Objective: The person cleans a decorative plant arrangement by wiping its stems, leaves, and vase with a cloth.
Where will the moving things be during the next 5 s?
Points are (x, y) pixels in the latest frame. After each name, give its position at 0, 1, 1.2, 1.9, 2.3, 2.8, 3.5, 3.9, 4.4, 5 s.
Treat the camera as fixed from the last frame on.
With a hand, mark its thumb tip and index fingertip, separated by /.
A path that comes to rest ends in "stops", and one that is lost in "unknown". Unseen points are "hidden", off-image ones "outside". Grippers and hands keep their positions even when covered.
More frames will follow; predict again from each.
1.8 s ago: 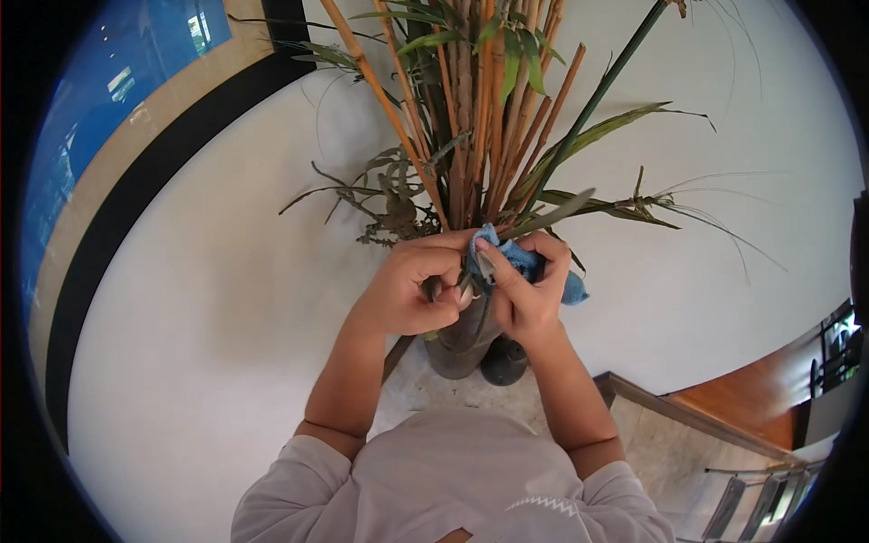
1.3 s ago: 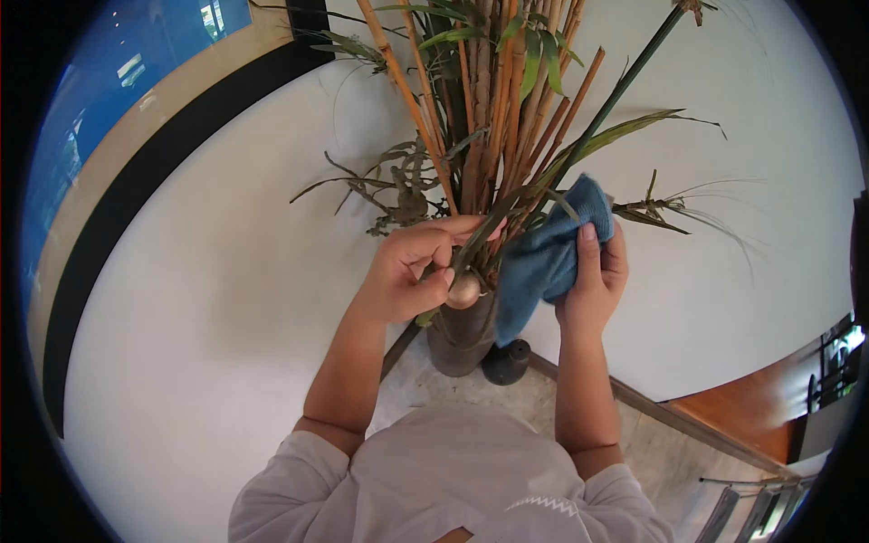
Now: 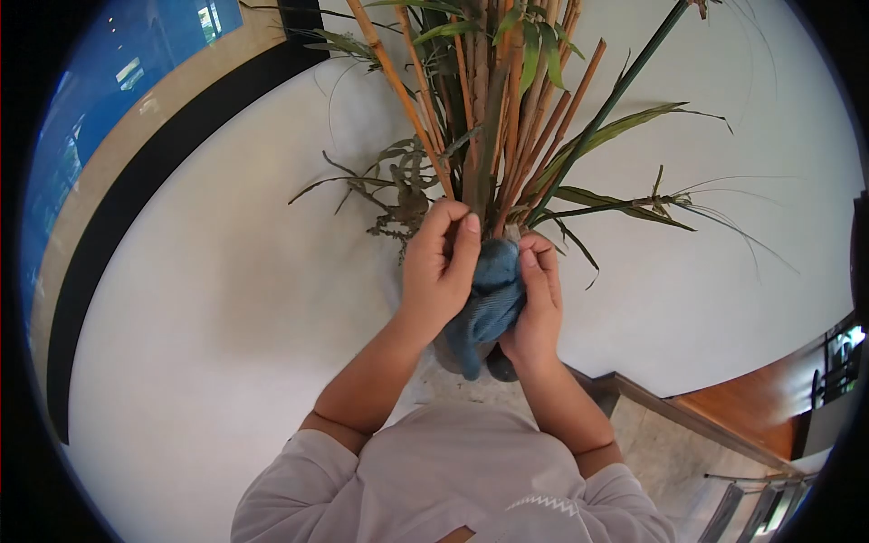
blue cleaning cloth: (486, 301) (518, 291) (521, 286) (547, 271) (574, 254) (518, 274) (493, 312) (534, 316) (539, 315) (578, 301)
long narrow dark green leaf: (489, 143) (518, 231) (526, 233) (496, 264) (483, 205) (535, 219) (458, 91) (452, 93) hidden hidden
left hand: (473, 218)/(470, 227) (457, 278)/(448, 273) (468, 292)/(456, 281) (433, 289)/(432, 282) (406, 262)/(403, 258) (477, 252)/(479, 232) (464, 141)/(461, 137) (469, 136)/(464, 134) (485, 141)/(478, 141) (496, 172)/(472, 132)
right hand: (528, 254)/(520, 242) (536, 264)/(521, 243) (527, 268)/(516, 248) (580, 245)/(559, 228) (612, 244)/(589, 217) (525, 253)/(524, 231) (480, 311)/(475, 291) (525, 307)/(522, 295) (529, 308)/(527, 295) (574, 296)/(580, 280)

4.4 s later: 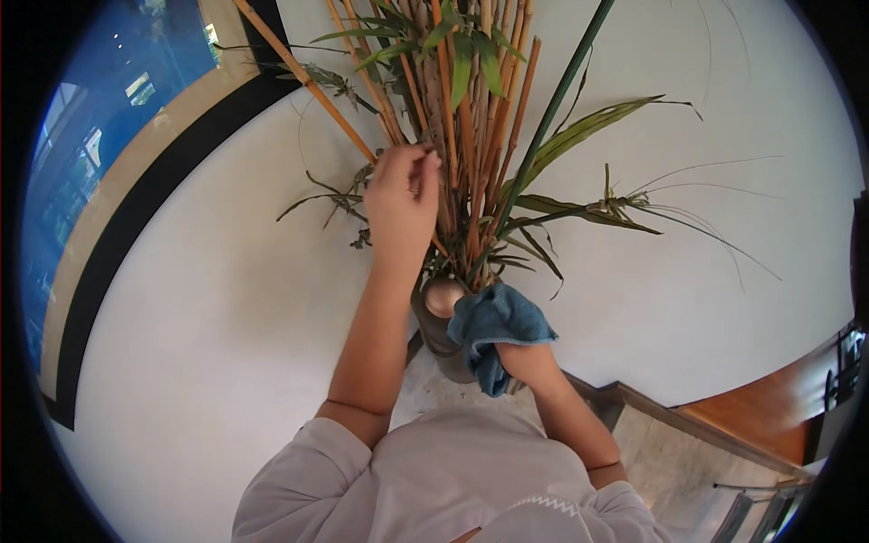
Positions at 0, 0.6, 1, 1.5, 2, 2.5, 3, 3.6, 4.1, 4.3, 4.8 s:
blue cleaning cloth: (497, 326) (535, 312) (618, 292) (569, 277) (538, 262) (536, 260) (564, 264) (524, 268) (466, 319) (502, 285) (510, 238)
left hand: (429, 156)/(423, 157) (449, 185)/(424, 148) (510, 219)/(508, 193) (550, 229)/(546, 212) (530, 228)/(528, 216) (525, 228)/(529, 213) (502, 228)/(514, 208) (507, 192)/(508, 165) (492, 194)/(507, 170) (474, 189)/(501, 173) (477, 218)/(495, 180)
right hand: (486, 319)/(484, 306) (530, 307)/(537, 290) (633, 286)/(637, 271) (558, 270)/(563, 249) (517, 247)/(522, 225) (513, 241)/(524, 222) (562, 247)/(578, 221) (501, 245)/(512, 224) (440, 310)/(466, 273) (473, 273)/(490, 250) (496, 219)/(502, 210)

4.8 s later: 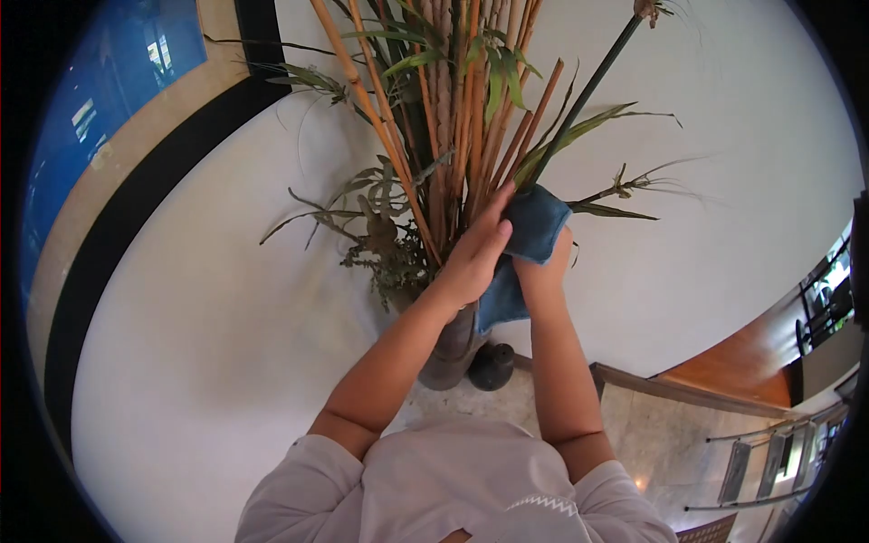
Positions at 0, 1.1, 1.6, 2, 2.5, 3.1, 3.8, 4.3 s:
blue cleaning cloth: (527, 238) (566, 125) (589, 68) (608, 85) (643, 277) (580, 328) (490, 292) (486, 283)
left hand: (507, 221)/(509, 186) (491, 228)/(495, 230) (515, 212)/(505, 198) (514, 206)/(504, 199) (515, 211)/(505, 201) (485, 218)/(487, 213) (487, 251)/(485, 249) (458, 244)/(460, 247)
right hand: (513, 221)/(517, 212) (558, 97)/(556, 89) (598, 21)/(595, 18) (620, 54)/(620, 41) (647, 246)/(655, 223) (541, 336)/(538, 302) (473, 268)/(473, 260) (473, 264)/(478, 257)

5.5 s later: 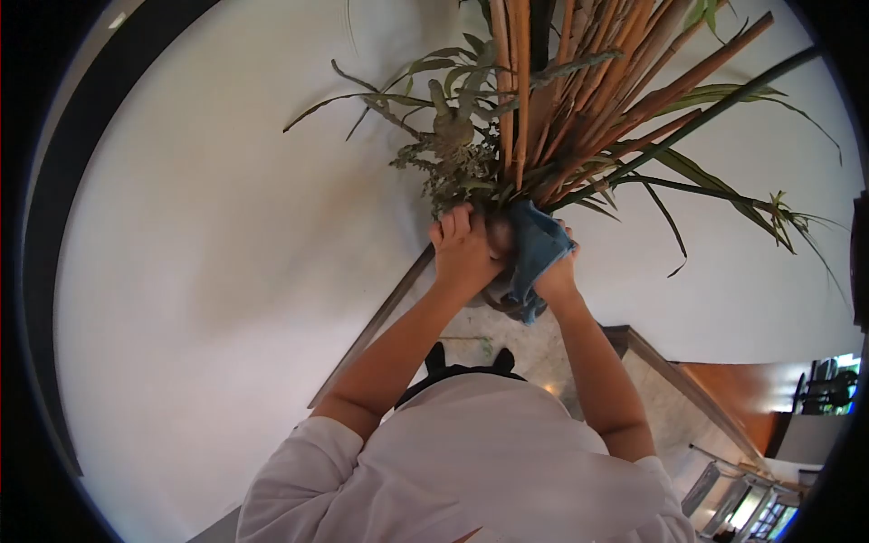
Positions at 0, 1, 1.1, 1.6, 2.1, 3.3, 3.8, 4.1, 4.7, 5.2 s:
blue cleaning cloth: (535, 252) (555, 262) (541, 260) (524, 258) (563, 259) (502, 286) (494, 277) (505, 260) stops
left hand: (497, 251)/(483, 217) (502, 253)/(483, 216) (496, 248)/(481, 211) (488, 244)/(484, 208) (502, 248)/(486, 212) (480, 265)/(463, 248) (468, 250)/(471, 224) (491, 238)/(489, 223) (495, 226)/(485, 201) (494, 237)/(486, 196)
right hand: (517, 254)/(522, 220) (536, 271)/(533, 252) (526, 266)/(524, 248) (510, 267)/(507, 239) (561, 264)/(547, 250) (473, 296)/(479, 273) (475, 268)/(488, 246) (485, 253)/(499, 232) (474, 253)/(498, 228) (490, 240)/(510, 224)

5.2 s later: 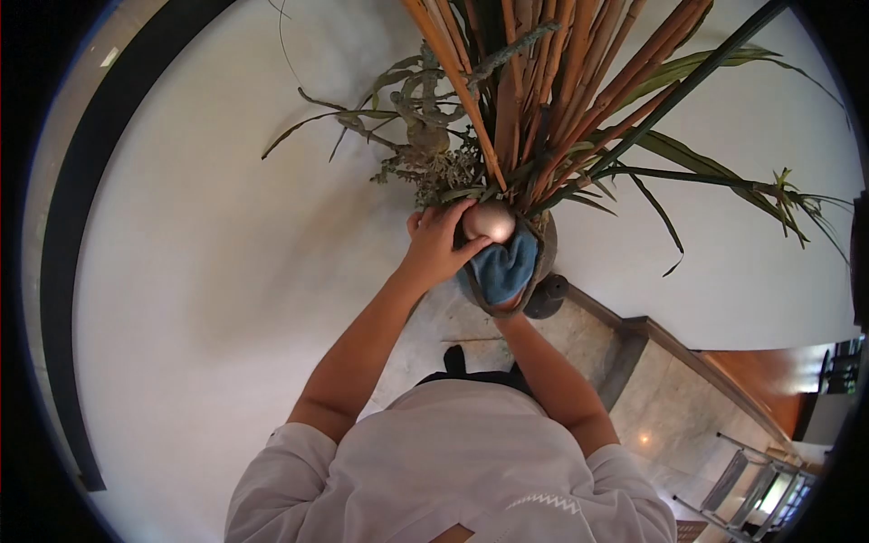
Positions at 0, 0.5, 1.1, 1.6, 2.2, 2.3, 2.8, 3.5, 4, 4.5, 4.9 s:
blue cleaning cloth: (504, 267) (507, 257) (507, 255) (511, 260) (507, 259) (508, 257) (507, 256) (537, 308) (529, 241) (580, 291) (592, 297)
left hand: (484, 242)/(471, 201) (480, 247)/(480, 206) (484, 251)/(473, 202) (488, 251)/(483, 209) (489, 244)/(475, 211) (487, 242)/(471, 208) (485, 244)/(474, 204) (499, 254)/(480, 205) (484, 253)/(477, 200) (487, 242)/(471, 210) (557, 308)/(555, 275)
right hand: (480, 245)/(501, 227) (484, 239)/(491, 224) (488, 246)/(497, 223) (485, 251)/(490, 228) (503, 257)/(494, 238) (504, 258)/(495, 239) (487, 253)/(493, 234) (532, 301)/(540, 281) (506, 254)/(506, 229) (613, 271)/(589, 254) (589, 315)/(596, 260)

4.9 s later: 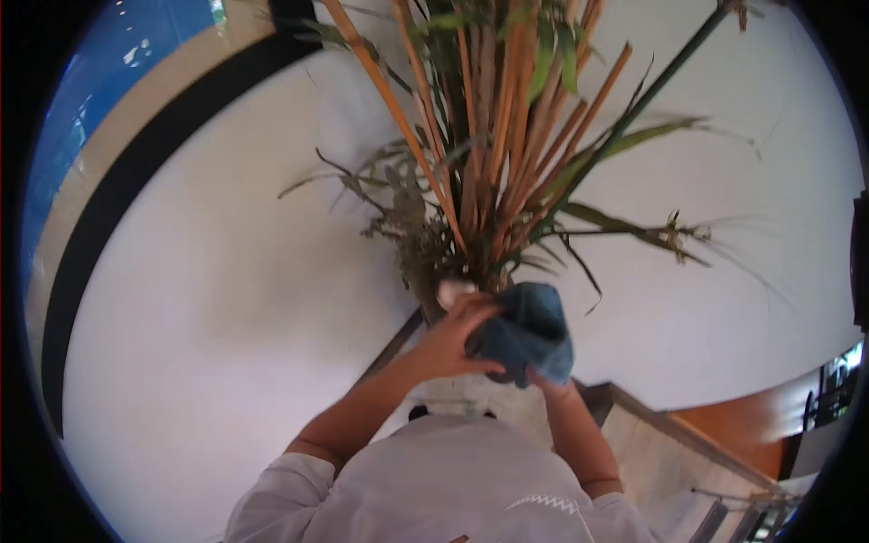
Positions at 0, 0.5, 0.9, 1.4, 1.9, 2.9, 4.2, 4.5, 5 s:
blue cleaning cloth: (524, 333) (459, 339) (331, 254) (327, 13) outside (388, 9) outside outside outside
left hand: (497, 343)/(496, 316) (387, 302)/(428, 280) (294, 231)/(316, 194) outside outside outside outside outside unknown
right hand: (519, 344)/(527, 303) (478, 314)/(479, 296) (486, 271)/(472, 260) outside outside unknown

